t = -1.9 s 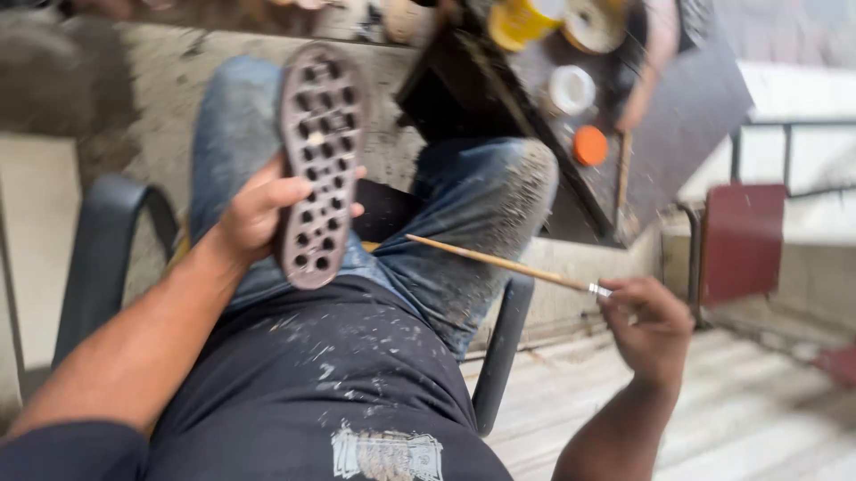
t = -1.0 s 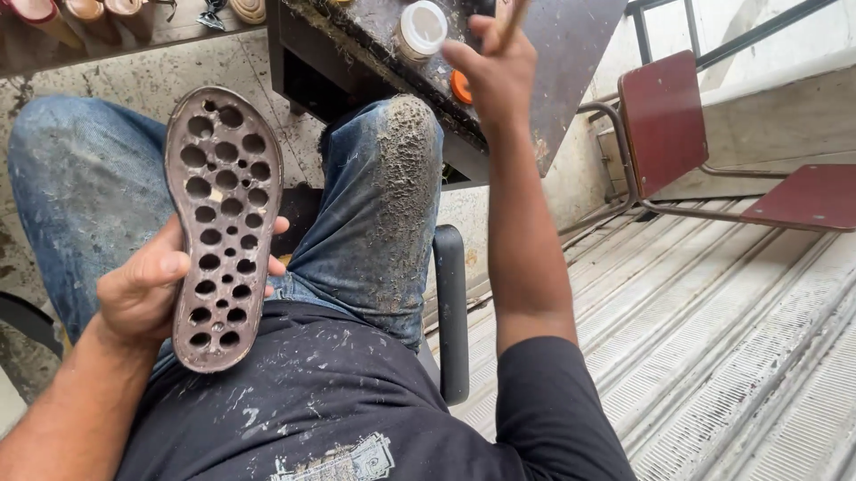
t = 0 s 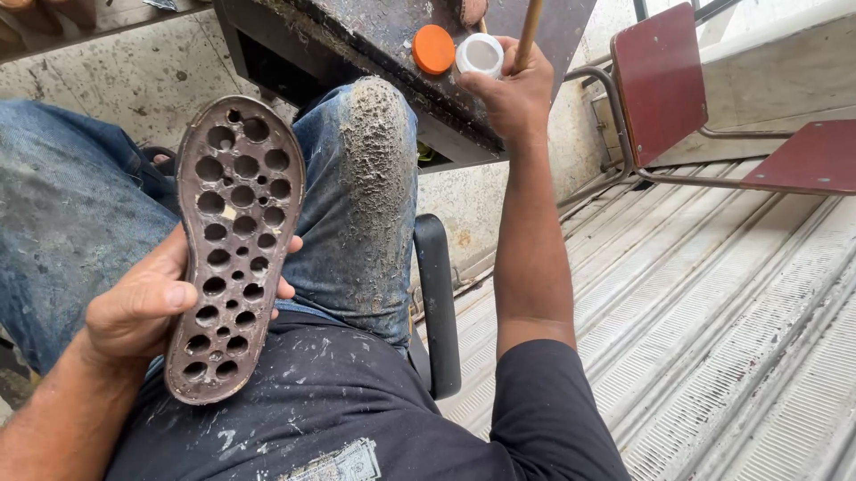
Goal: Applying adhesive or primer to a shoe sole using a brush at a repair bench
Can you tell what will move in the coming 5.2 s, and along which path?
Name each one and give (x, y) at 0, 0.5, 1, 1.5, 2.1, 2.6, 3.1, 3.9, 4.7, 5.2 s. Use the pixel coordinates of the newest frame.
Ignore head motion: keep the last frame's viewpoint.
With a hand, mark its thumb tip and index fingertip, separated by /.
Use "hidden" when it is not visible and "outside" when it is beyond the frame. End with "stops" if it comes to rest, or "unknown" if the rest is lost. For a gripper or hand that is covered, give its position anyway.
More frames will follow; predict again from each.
brown shoe sole with holes: (237, 247) (253, 247) (263, 254) (319, 237) (311, 251) (291, 245) (295, 228) stops
long wooden-handled brush: (531, 27) (541, 66) (599, 97) (679, 138) (662, 29) (593, 99) (565, 179) (555, 226) (542, 240) (541, 218)
left hand: (190, 302)/(263, 211) (214, 294)/(271, 211) (231, 297)/(285, 203) (271, 224)/(331, 208) (250, 283)/(306, 213) (246, 379)/(255, 218) (269, 326)/(237, 214) (265, 325)/(242, 219) stops
right hand: (458, 79)/(483, 56) (499, 135)/(527, 122) (548, 73)/(559, 64) (568, 95)/(556, 81) (515, 52)/(518, 43) (561, 72)/(559, 71) (470, 160)/(482, 153) (397, 148)/(407, 147) (389, 157)/(404, 160) (386, 161)/(402, 160)

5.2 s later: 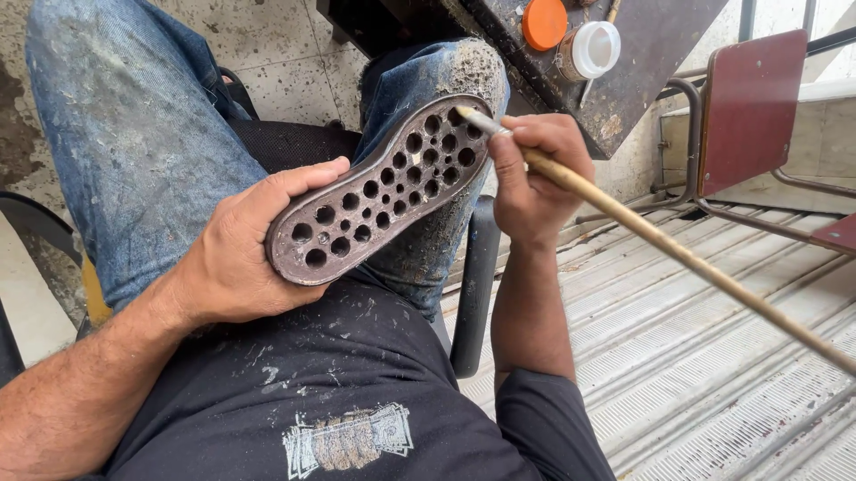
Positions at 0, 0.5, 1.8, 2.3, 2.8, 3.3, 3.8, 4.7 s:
brown shoe sole with holes: (387, 191) (383, 189) (384, 185) (396, 172) (412, 160) stops
long wooden-handled brush: (649, 234) (603, 254) (591, 287) (812, 105) (817, 96) (687, 146) (589, 249) (608, 218)
left hand: (325, 273)/(338, 165) (330, 270)/(339, 164) (328, 270)/(334, 162) (347, 260)/(344, 138) (354, 246)/(353, 135) (362, 246)/(352, 138) (370, 239)/(364, 141) (361, 242)/(361, 141)
right hand: (492, 136)/(510, 140) (446, 182)/(455, 180) (437, 181)/(448, 182) (664, 66)/(677, 57) (650, 51)/(665, 51) (664, 71)/(651, 88) (436, 202)/(461, 192) (462, 155)/(480, 160)

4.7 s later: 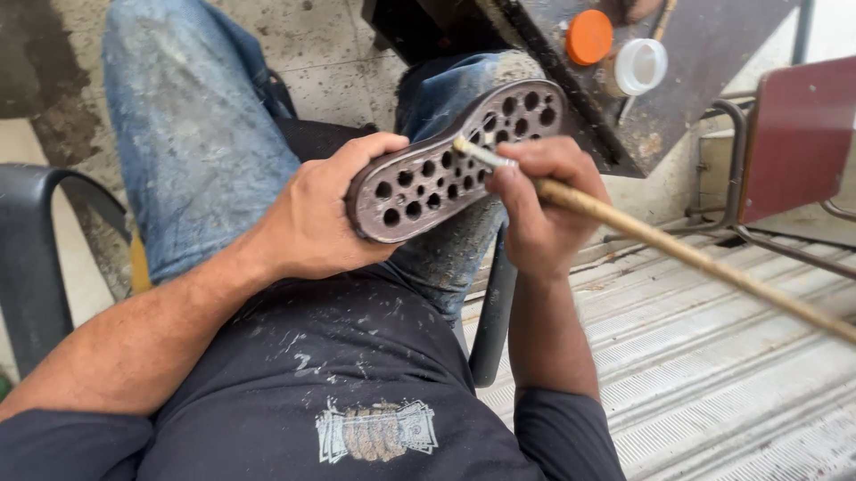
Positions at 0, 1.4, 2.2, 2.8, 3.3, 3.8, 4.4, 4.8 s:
long wooden-handled brush: (649, 235) (665, 245) (612, 310) (571, 325) (644, 266) (690, 263) (679, 222) (713, 247)
right hand: (503, 163)/(520, 170) (510, 146)/(525, 155) (464, 203)/(488, 211) (441, 217)/(459, 221) (500, 175)/(514, 182) (573, 111)/(583, 125) (522, 135)/(536, 141) (564, 118)/(579, 130)

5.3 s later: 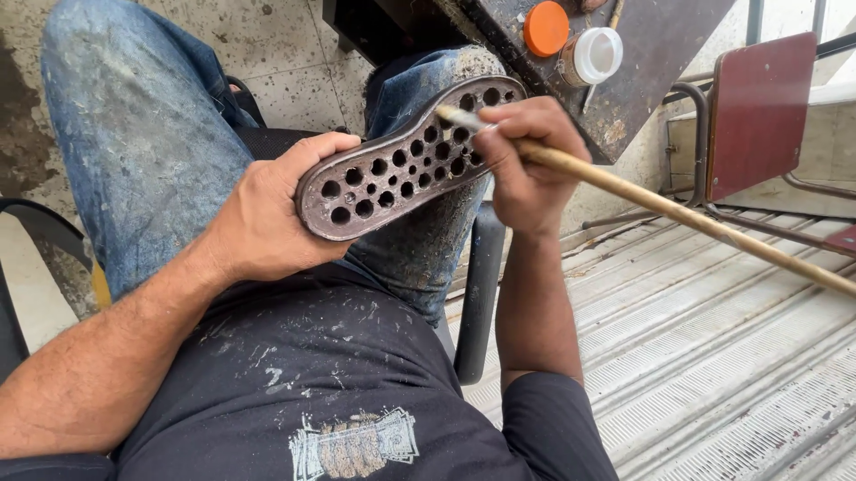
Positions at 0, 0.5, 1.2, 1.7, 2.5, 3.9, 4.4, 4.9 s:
brown shoe sole with holes: (412, 159) (415, 158) (412, 161) (421, 161) (406, 165) (382, 150) (429, 206) (404, 234)
long wooden-handled brush: (642, 198) (579, 293) (665, 193) (573, 271) (845, 60) (605, 205) (664, 247) (680, 224)
left hand: (352, 238)/(358, 142) (350, 238)/(356, 141) (343, 242)/(356, 145) (362, 242)/(362, 148) (354, 224)/(345, 114) (372, 196)/(340, 82) (360, 170)/(398, 47) (425, 124)/(458, 143)
right hand: (482, 126)/(498, 130) (412, 204)/(426, 209) (510, 108)/(522, 120) (426, 188)/(443, 194) (642, 48)/(654, 42) (408, 139)/(436, 131) (443, 141)/(473, 140) (476, 151)/(500, 155)

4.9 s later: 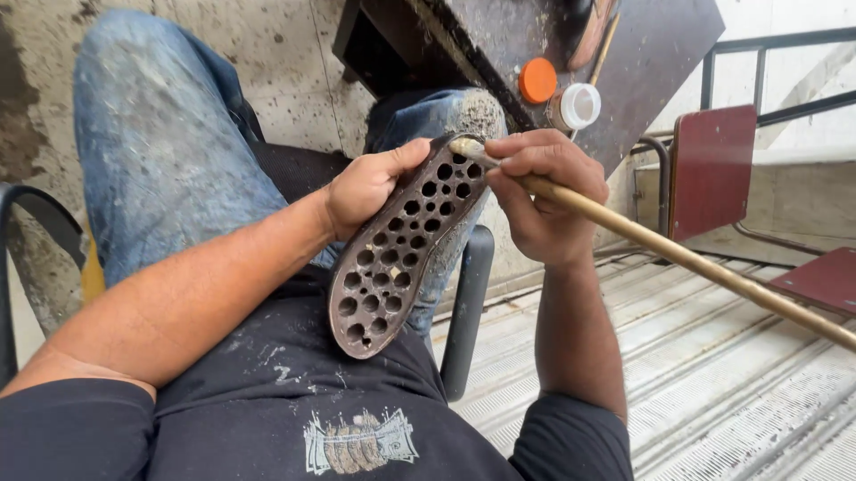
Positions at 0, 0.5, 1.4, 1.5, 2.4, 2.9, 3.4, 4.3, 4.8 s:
brown shoe sole with holes: (408, 243) (407, 251) (408, 252) (408, 252) (407, 247) (404, 252) (405, 249) (425, 233) (442, 194)
long wooden-handled brush: (649, 239) (642, 207) (628, 217) (633, 211) (644, 173) (641, 238) (632, 271) (760, 132) (666, 163)
left hand: (436, 147)/(462, 166) (429, 174)/(446, 184) (428, 175)/(448, 181) (427, 174)/(446, 182) (429, 172)/(445, 181) (431, 171)/(450, 180) (429, 170)/(447, 180) (407, 184)/(450, 198) (408, 131)/(472, 176)
right hand: (484, 170)/(504, 175) (501, 185)/(515, 192) (481, 200)/(501, 209) (490, 184)/(510, 194) (504, 173)/(528, 177) (484, 187)/(505, 198) (472, 193)/(490, 212) (606, 105)/(617, 99) (645, 126)/(641, 127)

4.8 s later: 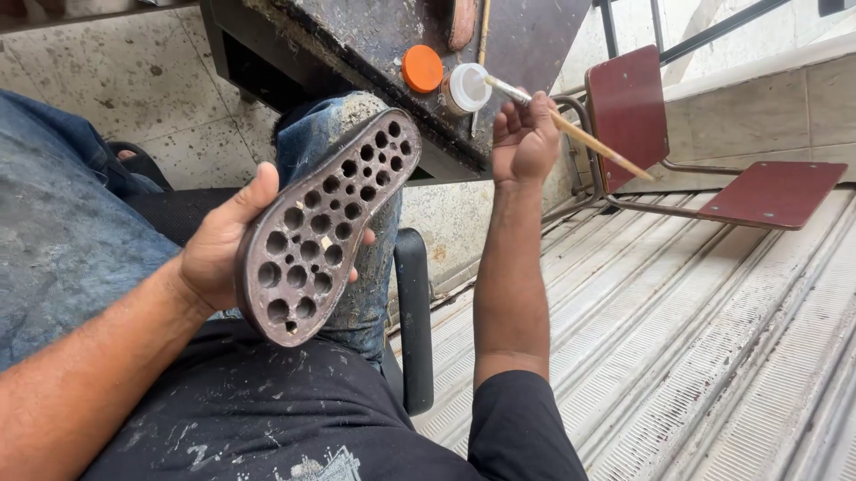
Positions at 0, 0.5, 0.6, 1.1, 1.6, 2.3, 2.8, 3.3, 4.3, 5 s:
long wooden-handled brush: (568, 128) (544, 228) (540, 242) (562, 197) (539, 260) (567, 168) (554, 165) (529, 252) (591, 160) (580, 184)
left hand: (267, 165)/(360, 195) (279, 184)/(342, 185) (281, 187)/(341, 189) (279, 185)/(338, 192) (284, 187)/(336, 190) (288, 193)/(338, 183) (291, 196)/(337, 179) (290, 198)/(334, 178) (293, 195)/(336, 178) (282, 192)/(337, 194)
right hand: (540, 96)/(537, 98) (426, 208)/(451, 195) (391, 210)/(418, 198) (417, 144)/(438, 148) (384, 181)/(399, 196) (432, 135)/(450, 144) (409, 165)/(430, 175) (380, 184)/(403, 194) (455, 131)/(476, 137) (440, 121)/(454, 123)

